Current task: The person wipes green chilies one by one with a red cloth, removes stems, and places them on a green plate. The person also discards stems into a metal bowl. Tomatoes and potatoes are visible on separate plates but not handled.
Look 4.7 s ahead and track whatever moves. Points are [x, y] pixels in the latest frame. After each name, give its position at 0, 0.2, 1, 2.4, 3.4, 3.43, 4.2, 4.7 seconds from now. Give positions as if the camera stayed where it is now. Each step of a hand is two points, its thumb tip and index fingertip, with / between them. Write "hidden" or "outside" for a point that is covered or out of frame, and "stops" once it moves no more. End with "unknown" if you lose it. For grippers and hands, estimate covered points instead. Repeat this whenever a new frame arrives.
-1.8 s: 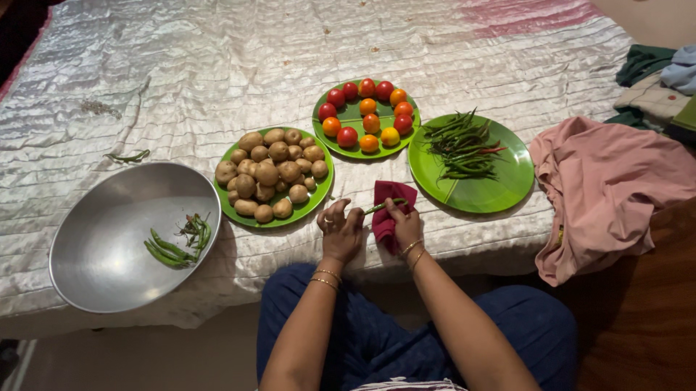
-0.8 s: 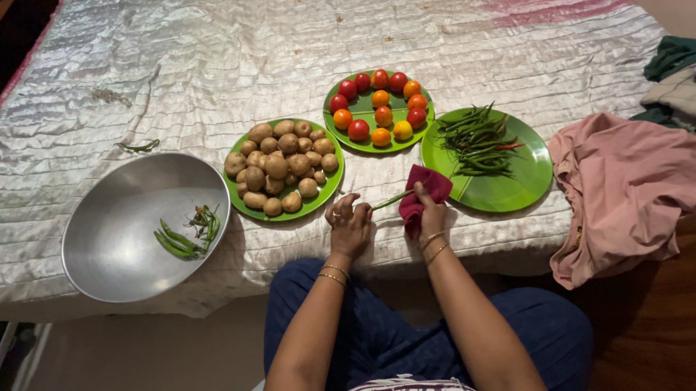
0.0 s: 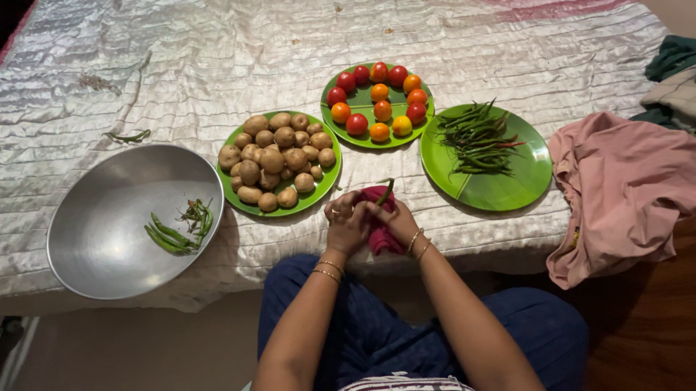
red cloth: [380, 218] [382, 221] [388, 209] [378, 208] [415, 199] [418, 199] [377, 208] [390, 212]
long curved green chili: [385, 195] [383, 195] [384, 200] [395, 202] [385, 199] [378, 199] [397, 223] [389, 206]
left hand: [370, 217]/[367, 203] [370, 216]/[364, 203] [362, 217]/[360, 218] [369, 215]/[368, 206] [365, 216]/[361, 212] [363, 215]/[359, 211] [370, 215]/[368, 204] [370, 216]/[365, 209]
right hand: [369, 207]/[366, 201] [371, 205]/[368, 203] [389, 192]/[387, 195] [371, 205]/[371, 209] [421, 184]/[415, 185] [424, 184]/[418, 184] [372, 206]/[372, 201] [388, 199]/[383, 198]

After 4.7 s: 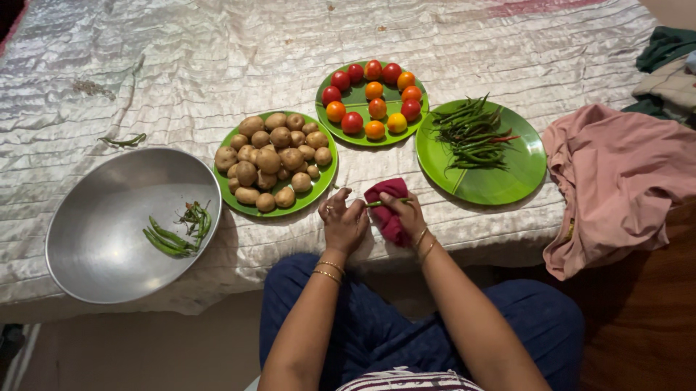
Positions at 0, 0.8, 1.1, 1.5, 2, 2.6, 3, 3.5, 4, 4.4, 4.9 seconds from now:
red cloth: [387, 209] [403, 201] [412, 196] [389, 205] [368, 218] [389, 208] [377, 208] [377, 213] [377, 213] [380, 213] [399, 205]
long curved green chili: [386, 202] [379, 199] [342, 199] [345, 172] [377, 191] [364, 187] [356, 185] [389, 197] [394, 201] [394, 205] [377, 201]
left hand: [367, 213]/[363, 206] [354, 206]/[354, 207] [336, 197]/[341, 204] [326, 192]/[330, 195] [350, 210]/[351, 219] [298, 206]/[303, 215] [340, 209]/[343, 213] [366, 222]/[363, 220] [364, 221]/[364, 221] [363, 219]/[359, 224] [356, 217]/[354, 221]
right hand: [384, 195]/[379, 195] [405, 188]/[400, 185] [414, 183]/[408, 183] [386, 198]/[387, 188] [359, 220]/[362, 213] [388, 188]/[380, 195] [372, 207]/[374, 194] [365, 214]/[369, 213] [367, 213]/[370, 214] [373, 211]/[370, 216] [399, 190]/[396, 196]

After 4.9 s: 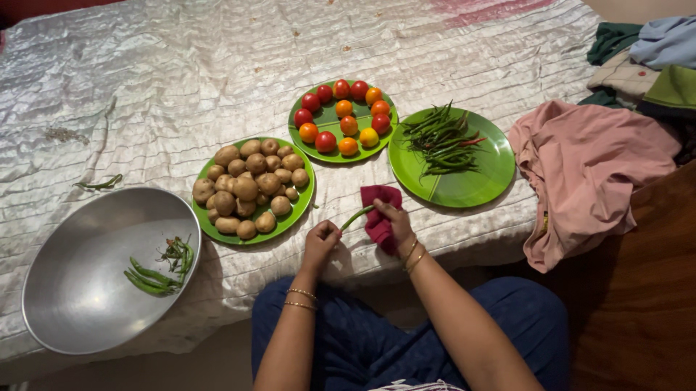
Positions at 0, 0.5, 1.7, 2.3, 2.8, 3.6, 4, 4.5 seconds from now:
red cloth: [380, 216] [385, 206] [364, 222] [370, 218] [348, 215] [345, 215] [341, 216] [359, 234]
long curved green chili: [358, 214] [322, 184] [356, 224] [362, 236] [433, 190] hidden hidden hidden
left hand: [339, 231]/[338, 236] [315, 220]/[317, 220] [347, 257]/[350, 251] [357, 276]/[357, 270] [415, 215]/[408, 212] [430, 154]/[424, 150] [393, 184]/[390, 176] [150, 279]/[137, 272]
right hand: [378, 201]/[376, 207] [382, 195]/[380, 198] [354, 213]/[357, 218] [364, 204]/[364, 212] [343, 223]/[363, 213] [344, 242]/[352, 228] [343, 223]/[348, 218] [347, 224]/[349, 218]

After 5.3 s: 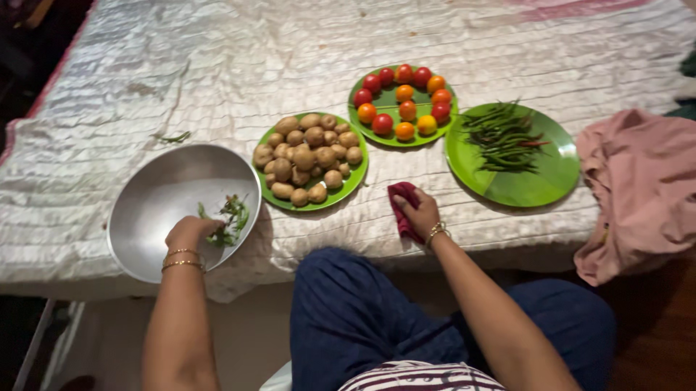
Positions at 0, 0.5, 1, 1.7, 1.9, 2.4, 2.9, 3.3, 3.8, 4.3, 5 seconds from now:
red cloth: [403, 207] [411, 209] [425, 198] [422, 196] [427, 192] [438, 188] [448, 187] [450, 185] [410, 195] [409, 195] [416, 199]
green chili: hidden [192, 181] [418, 177] [419, 187] [420, 186] [420, 187] [422, 188] [399, 170] [422, 185] stops
left hand: [223, 225]/[201, 233] [197, 184]/[192, 198] [408, 189]/[409, 188] [404, 196]/[402, 196] [405, 194]/[403, 198] [406, 194]/[400, 205] [403, 193]/[399, 208] [381, 186]/[388, 197] [400, 202]/[398, 198] [400, 202]/[397, 197] [406, 199]/[402, 201]
right hand: [396, 199]/[400, 194] [407, 201]/[408, 196] [453, 180]/[433, 191] [421, 180]/[416, 184] [426, 178]/[423, 184] [436, 175]/[436, 177] [445, 173]/[448, 173] [453, 169]/[449, 177] [397, 196]/[408, 188] [398, 195]/[407, 192] [411, 188]/[409, 191]

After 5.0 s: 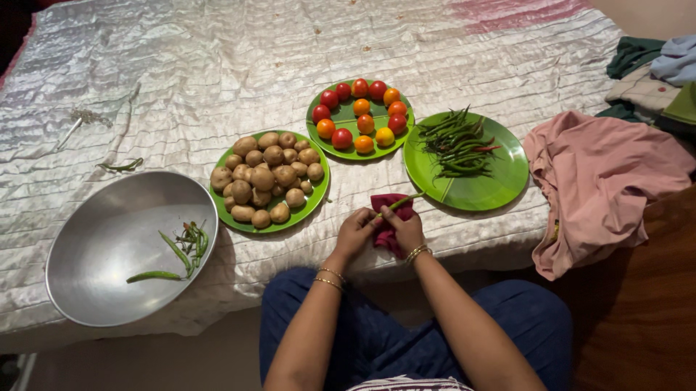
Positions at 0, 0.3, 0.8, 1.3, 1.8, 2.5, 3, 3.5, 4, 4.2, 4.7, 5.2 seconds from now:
red cloth: [390, 219] [393, 220] [392, 219] [397, 216] [407, 209] [384, 217] [395, 215] [398, 213] [413, 207] [404, 209] [371, 232] [376, 240]
green chili: [396, 204] [397, 207] [390, 210] [381, 209] [362, 202] [387, 203] [391, 207] [377, 212] [357, 195] [361, 199] [386, 220] [386, 227]
left hand: [380, 220]/[376, 222] [373, 216]/[374, 224] [365, 214]/[364, 225] [356, 210]/[353, 224] [346, 201]/[353, 218] [371, 224]/[367, 219] [374, 223]/[370, 219] [357, 209]/[355, 222] [340, 206]/[354, 215] [354, 213]/[352, 210] [366, 228]/[363, 221] [369, 234]/[365, 224]
right hand: [384, 209]/[383, 211] [386, 207]/[385, 210] [390, 205]/[388, 207] [396, 202]/[392, 203] [408, 192]/[405, 201] [377, 219]/[380, 207] [390, 205]/[391, 201] [395, 201]/[398, 197] [417, 192]/[417, 193] [408, 194]/[408, 189] [366, 228]/[365, 223] [378, 234]/[368, 223]

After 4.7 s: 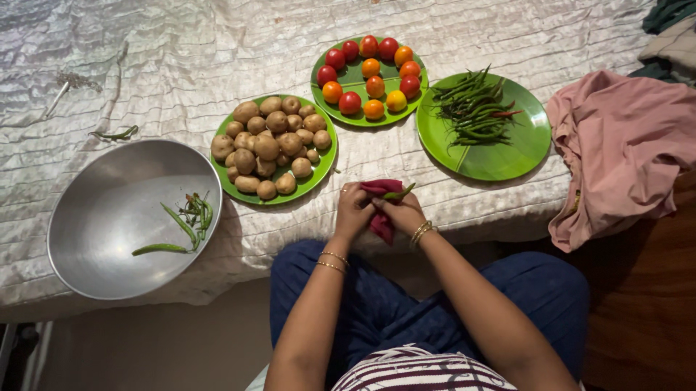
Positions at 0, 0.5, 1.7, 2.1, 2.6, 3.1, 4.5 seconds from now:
red cloth: [381, 206] [387, 215] [391, 176] [390, 192] [378, 199] [409, 188] [401, 184]
green chili: [397, 194] [397, 202] [383, 198] [384, 197] [384, 195] [384, 193] [391, 185]
right hand: [375, 203]/[375, 197] [389, 209]/[379, 198] [401, 196]/[389, 164] [386, 210]/[375, 187] [382, 207]/[388, 195] [411, 194]/[415, 184] [397, 174]/[401, 170]

